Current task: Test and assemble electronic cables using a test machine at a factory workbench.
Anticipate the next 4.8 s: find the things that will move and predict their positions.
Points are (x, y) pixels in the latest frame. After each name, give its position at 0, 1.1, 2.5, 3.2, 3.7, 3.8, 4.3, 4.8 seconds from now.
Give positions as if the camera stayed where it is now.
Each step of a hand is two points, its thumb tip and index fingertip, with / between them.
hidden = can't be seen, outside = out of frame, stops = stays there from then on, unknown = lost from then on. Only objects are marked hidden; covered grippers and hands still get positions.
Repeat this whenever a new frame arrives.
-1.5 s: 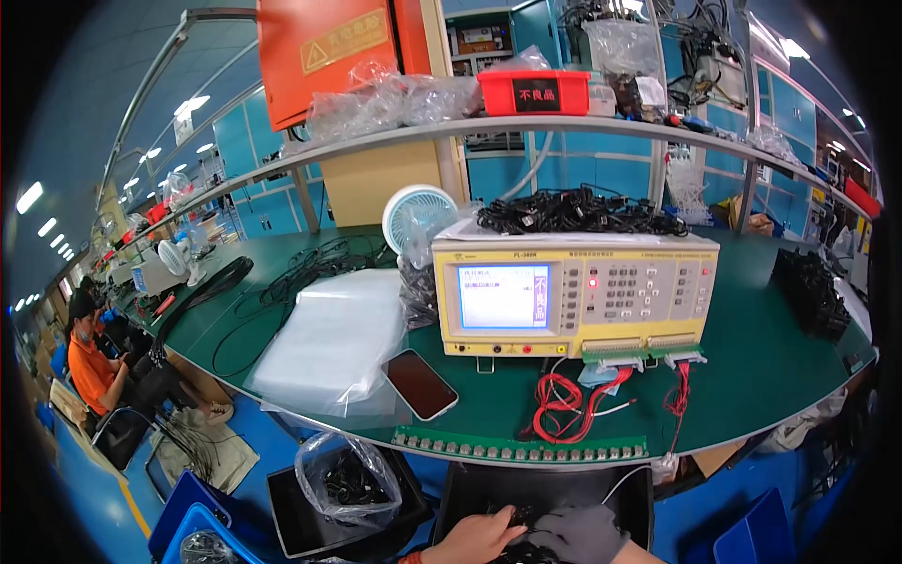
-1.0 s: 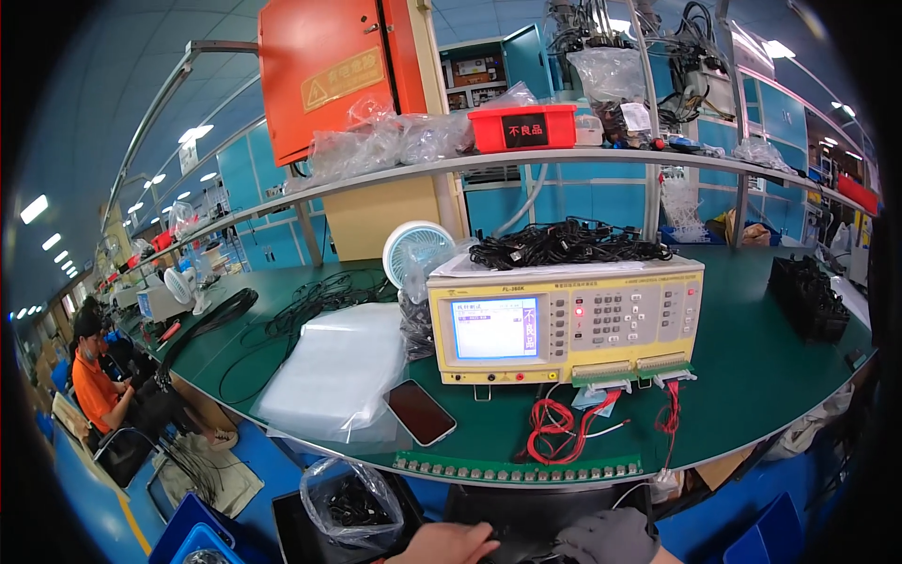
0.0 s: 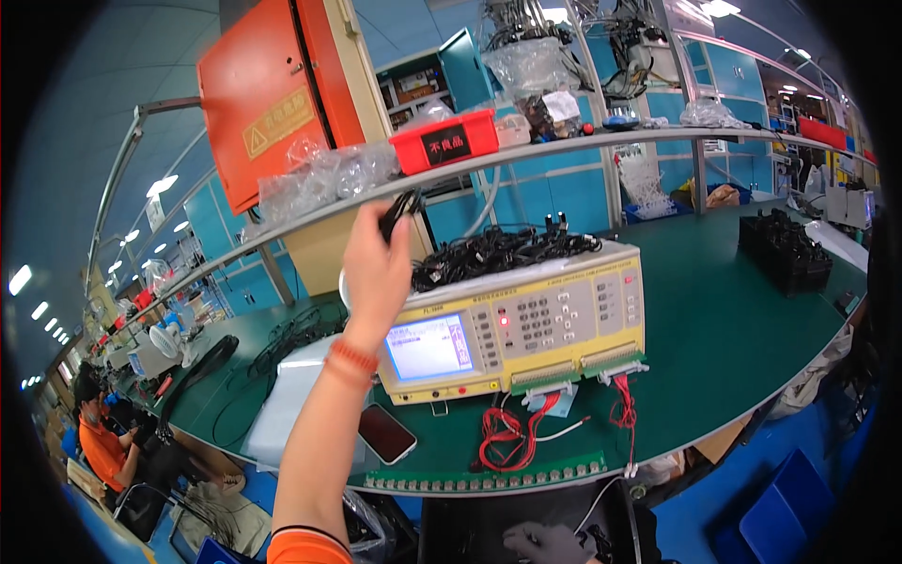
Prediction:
coiled black USB cable: hidden (497, 546) (497, 546) (476, 528) (501, 533) (502, 537) (488, 531) (510, 539)
white test lead: (600, 498) (607, 495) (669, 518) (645, 515) (623, 525) (622, 525) (588, 500) (592, 497)
left hand: (403, 221)/(392, 215) outside outside (461, 527)/(459, 525) (496, 531)/(486, 522) (499, 532)/(491, 528) (486, 521)/(493, 530) (504, 533)/(495, 531)
right hand: (510, 542)/(512, 534) outside/(557, 550) (590, 538)/(601, 536) (540, 527)/(530, 518) (509, 521)/(512, 527) (508, 523)/(511, 525) (512, 533)/(510, 523) (510, 538)/(514, 529)

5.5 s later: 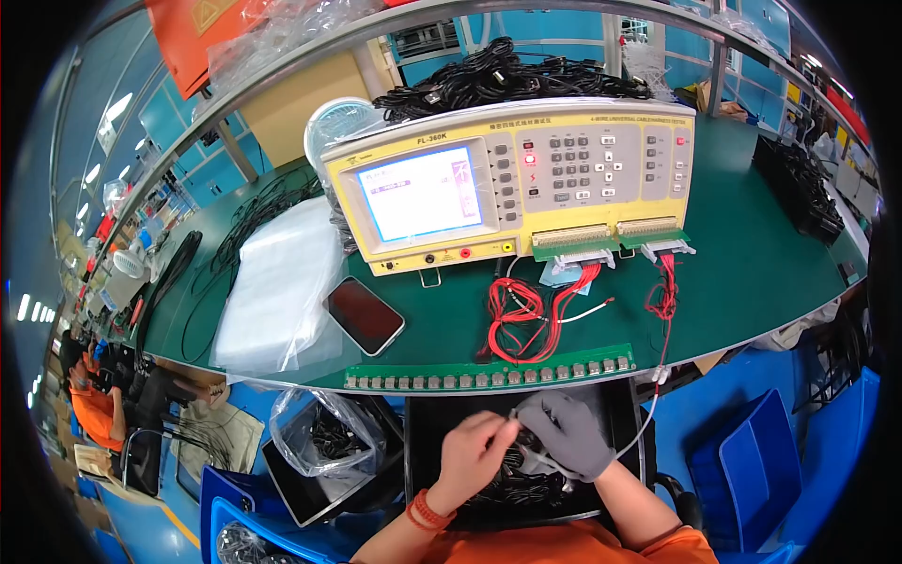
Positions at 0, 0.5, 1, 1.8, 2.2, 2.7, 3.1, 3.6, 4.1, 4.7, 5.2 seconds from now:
coiled black USB cable: (519, 434) (502, 410) (336, 429) hidden hidden hidden hidden hidden hidden hidden hidden
coiled black USB cable: hidden hidden (516, 444) (515, 435) (492, 428) (506, 436) (526, 458) (520, 420) (497, 451) hidden hidden
white test lead: (641, 429) (619, 397) (610, 391) (621, 409) (614, 412) (616, 407) (622, 406) (624, 413) (619, 417) (607, 391) (612, 405)
left hand: (514, 427)/(519, 427) (496, 386)/(514, 393) (368, 436)/(347, 436) (510, 445)/(508, 419) (504, 433)/(507, 435) (516, 444)/(512, 440) (526, 456)/(524, 448) (506, 399)/(509, 417) (481, 452)/(477, 453) (500, 442)/(493, 443) (507, 427)/(506, 438)
right hand: (525, 422)/(524, 419) (529, 423)/(530, 415) (528, 437)/(529, 428) (525, 434)/(518, 432) (524, 447)/(522, 429) (524, 455)/(528, 444) (532, 441)/(529, 439) (535, 428)/(536, 424) (521, 443)/(522, 435) (516, 440)/(523, 432) (532, 448)/(534, 440)

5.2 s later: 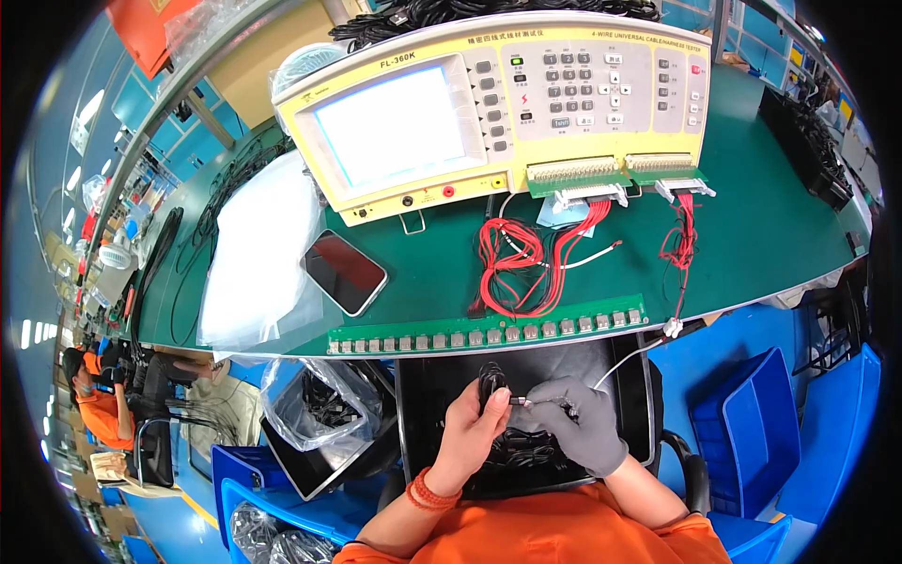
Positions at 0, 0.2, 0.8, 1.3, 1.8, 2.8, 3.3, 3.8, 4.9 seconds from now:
coiled black USB cable: (492, 384) (495, 392) (540, 414) (541, 424) (533, 376) hidden hidden hidden hidden
coiled black USB cable: hidden hidden hidden hidden hidden hidden (495, 394) (484, 383) (520, 403)
white test lead: (620, 364) (617, 360) (626, 354) (613, 350) (636, 369) (602, 371) (623, 368) (622, 362) (612, 342)
left hand: (505, 388)/(505, 400) (508, 396)/(500, 405) (518, 397)/(530, 398) (532, 412)/(545, 416) (516, 355)/(529, 363) (413, 425)/(394, 404) (502, 401)/(511, 396) (494, 385)/(500, 391) (531, 413)/(516, 403)
right hand: (534, 412)/(535, 402) (533, 415)/(535, 405) (531, 417)/(532, 403) (533, 402)/(521, 393) (547, 397)/(552, 391) (485, 412)/(498, 404) (514, 398)/(515, 389) (524, 402)/(521, 386) (528, 399)/(542, 380)

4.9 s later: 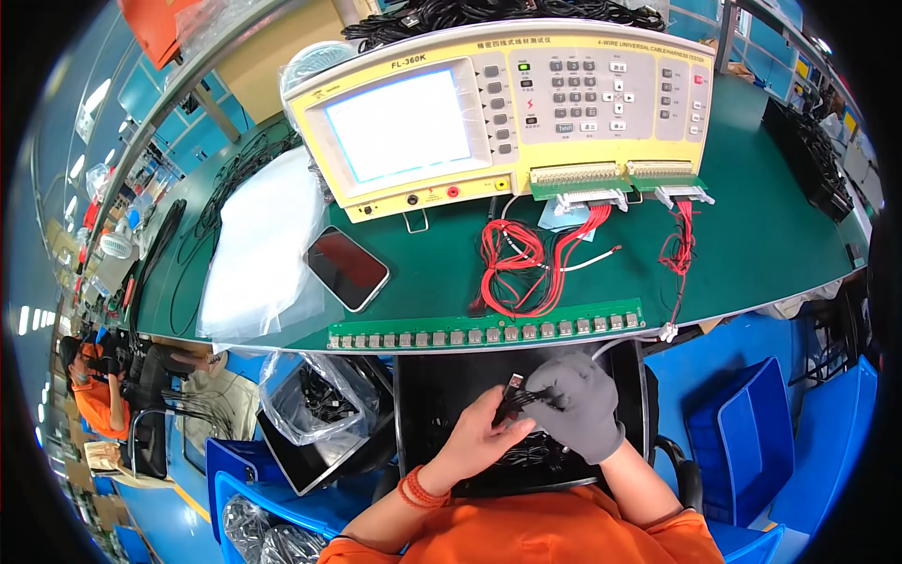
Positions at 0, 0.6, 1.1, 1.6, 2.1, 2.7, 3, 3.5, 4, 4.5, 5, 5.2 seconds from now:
coiled black USB cable: (519, 402) (527, 371) (526, 382) hidden hidden hidden hidden hidden hidden hidden hidden hidden
coiled black USB cable: hidden hidden hidden (542, 411) (518, 399) (494, 385) (494, 383) (522, 397) (540, 411) (533, 373) (521, 366) (474, 407)
white test lead: (612, 344) (626, 353) (632, 356) (617, 353) (630, 366) (615, 364) (616, 364) (623, 358) (623, 353) (640, 370) (627, 354) (628, 372)
left hand: (530, 413)/(515, 403) (510, 360)/(508, 364) (514, 371)/(509, 396) (395, 403)/(392, 388) (526, 404)/(520, 394) (506, 389)/(507, 397) (509, 388)/(507, 397) (527, 413)/(516, 398) (507, 393)/(528, 398) (517, 374)/(521, 378) (512, 348)/(513, 381) (458, 412)/(448, 402)
right hand: (527, 398)/(542, 380) (545, 377)/(546, 366) (539, 394)/(542, 383) (547, 422)/(558, 404) (536, 402)/(537, 400) (528, 412)/(534, 399) (534, 411)/(539, 402) (527, 406)/(538, 379) (525, 412)/(540, 398) (545, 380)/(543, 375) (538, 393)/(543, 381) (519, 412)/(520, 404)

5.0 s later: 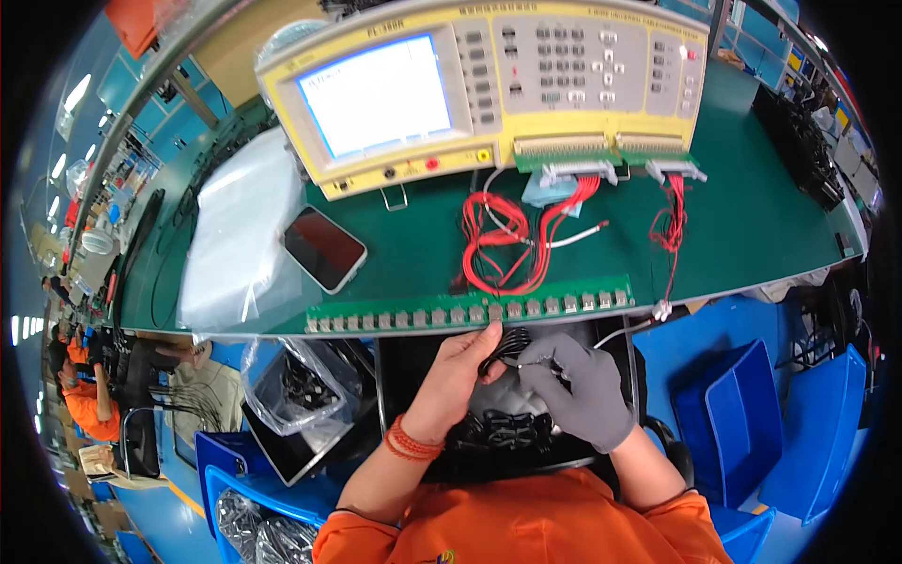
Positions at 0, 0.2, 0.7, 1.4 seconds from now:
coiled black USB cable: (507, 347) (460, 390) hidden hidden
white test lead: (617, 334) (619, 354) (606, 351) (584, 357)
left hand: (498, 329)/(500, 363) (444, 395)/(433, 385) (467, 406)/(473, 399) (484, 377)/(505, 383)
right hand: (525, 375)/(531, 363) (507, 395)/(507, 387) (505, 419)/(511, 411) (493, 432)/(501, 428)

